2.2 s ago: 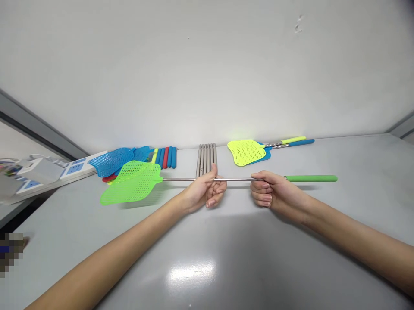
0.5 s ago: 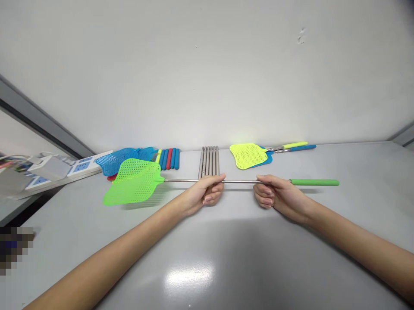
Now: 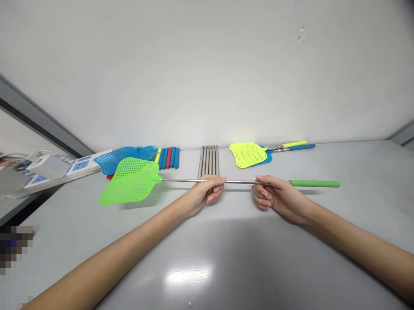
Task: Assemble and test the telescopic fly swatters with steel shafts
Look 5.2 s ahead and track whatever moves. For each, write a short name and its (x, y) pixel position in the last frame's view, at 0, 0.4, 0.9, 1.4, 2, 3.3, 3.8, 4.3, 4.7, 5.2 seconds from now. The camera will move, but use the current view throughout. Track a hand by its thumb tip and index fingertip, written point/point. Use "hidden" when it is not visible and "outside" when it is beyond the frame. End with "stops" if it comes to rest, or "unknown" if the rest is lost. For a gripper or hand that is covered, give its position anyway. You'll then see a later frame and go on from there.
left hand: (227, 179)/(215, 192) (228, 182)/(218, 192) (231, 181)/(223, 195) (230, 178)/(226, 194) (234, 181)/(235, 207) (237, 190)/(230, 193) (235, 189)/(224, 194) (231, 185)/(220, 188) (227, 183)/(217, 187) (224, 184)/(215, 186)
right hand: (258, 177)/(272, 194) (258, 177)/(269, 196) (258, 177)/(267, 197) (259, 176)/(267, 196) (259, 177)/(267, 196) (258, 180)/(262, 200) (257, 180)/(265, 202) (257, 177)/(274, 189) stops

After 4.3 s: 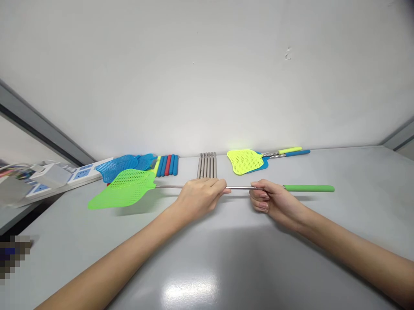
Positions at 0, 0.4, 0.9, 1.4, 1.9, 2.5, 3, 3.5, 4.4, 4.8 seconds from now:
green telescopic fly swatter: (213, 188) (215, 187) (214, 186) (215, 186) (216, 186) (218, 185) (218, 184) (218, 185) (219, 184) (222, 186)
left hand: (228, 191)/(217, 195) (224, 190)/(214, 193) (221, 190)/(213, 193) (220, 190)/(210, 193) (219, 190)/(209, 194) (216, 188)/(207, 192) (213, 187)/(204, 192) (213, 187)/(203, 192) (216, 195)/(204, 193) (214, 193)/(205, 194)

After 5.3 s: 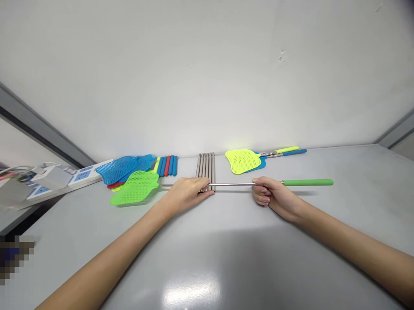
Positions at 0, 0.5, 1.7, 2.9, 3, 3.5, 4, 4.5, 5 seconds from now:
green telescopic fly swatter: (221, 184) (221, 184) (216, 183) (199, 191) (199, 191) (201, 193) (205, 191) stops
left hand: (212, 193)/(203, 192) (210, 191)/(200, 192) (212, 187)/(203, 192) (233, 195)/(223, 196) (232, 195)/(221, 198) (232, 194)/(219, 200) stops
right hand: (254, 180)/(269, 191) (253, 180)/(268, 191) (255, 178)/(269, 190) (249, 183)/(261, 203) (249, 185)/(261, 204) stops

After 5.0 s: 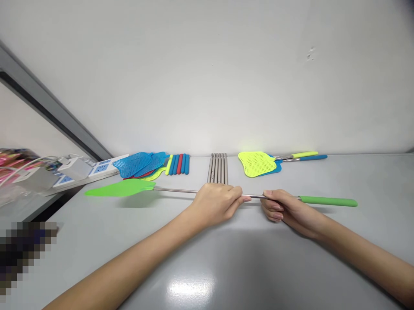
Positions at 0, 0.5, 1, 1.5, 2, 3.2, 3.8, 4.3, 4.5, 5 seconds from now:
green telescopic fly swatter: (221, 194) (220, 194) (221, 193) (222, 193) (224, 192) (225, 190) (229, 190) (227, 188) (225, 188) (220, 186)
left hand: (247, 199)/(232, 202) (247, 199)/(232, 201) (247, 199)/(232, 201) (246, 198)/(231, 201) (243, 196)/(228, 200) (246, 197)/(231, 198) (240, 195)/(227, 196) (236, 193)/(223, 195) (234, 192)/(221, 193) (227, 191)/(213, 193)

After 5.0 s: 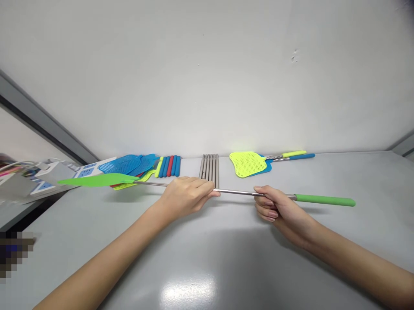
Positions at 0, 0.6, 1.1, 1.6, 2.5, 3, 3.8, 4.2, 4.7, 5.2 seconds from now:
green telescopic fly swatter: (208, 189) (206, 189) (216, 189) (221, 192) (222, 194) (218, 192) (211, 188) (207, 190) (203, 191) (204, 186)
left hand: (215, 193)/(202, 196) (218, 194)/(207, 195) (210, 194)/(205, 189) (202, 196)/(201, 184) (197, 198)/(200, 195) (192, 195)/(194, 193) (171, 193)/(194, 181) (184, 195)/(197, 185) (195, 203)/(213, 189) (212, 219)/(230, 208)
right hand: (256, 188)/(272, 203) (257, 184)/(270, 204) (261, 185)/(274, 202) (258, 187)/(273, 205) (256, 188)/(271, 208) (256, 188)/(270, 209) (264, 183)/(275, 202) stops

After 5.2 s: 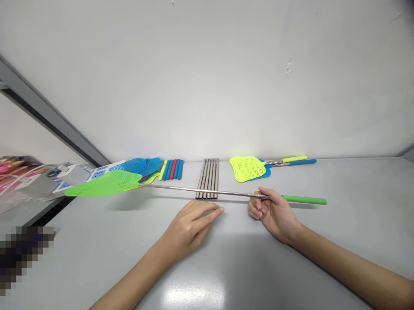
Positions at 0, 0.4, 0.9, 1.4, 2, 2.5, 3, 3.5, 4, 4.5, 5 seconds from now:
green telescopic fly swatter: (203, 190) (201, 188) (195, 196) (196, 195) (199, 194) (202, 196) (204, 196) (206, 196) (205, 196) stops
left hand: (209, 221)/(226, 211) (210, 220)/(225, 207) (197, 198)/(206, 210) (192, 194)/(201, 201) (193, 193)/(204, 199) (194, 194)/(203, 203) (194, 193)/(205, 198) (194, 194)/(204, 199) (194, 193)/(203, 201) (195, 193)/(201, 208) (195, 193)/(199, 209)
right hand: (261, 187)/(266, 205) (262, 186)/(267, 204) (261, 188)/(266, 210) (260, 188)/(263, 210) (259, 189)/(263, 209) (259, 189)/(263, 209) (258, 189)/(262, 210) (252, 193)/(253, 209) (252, 193)/(257, 209) stops

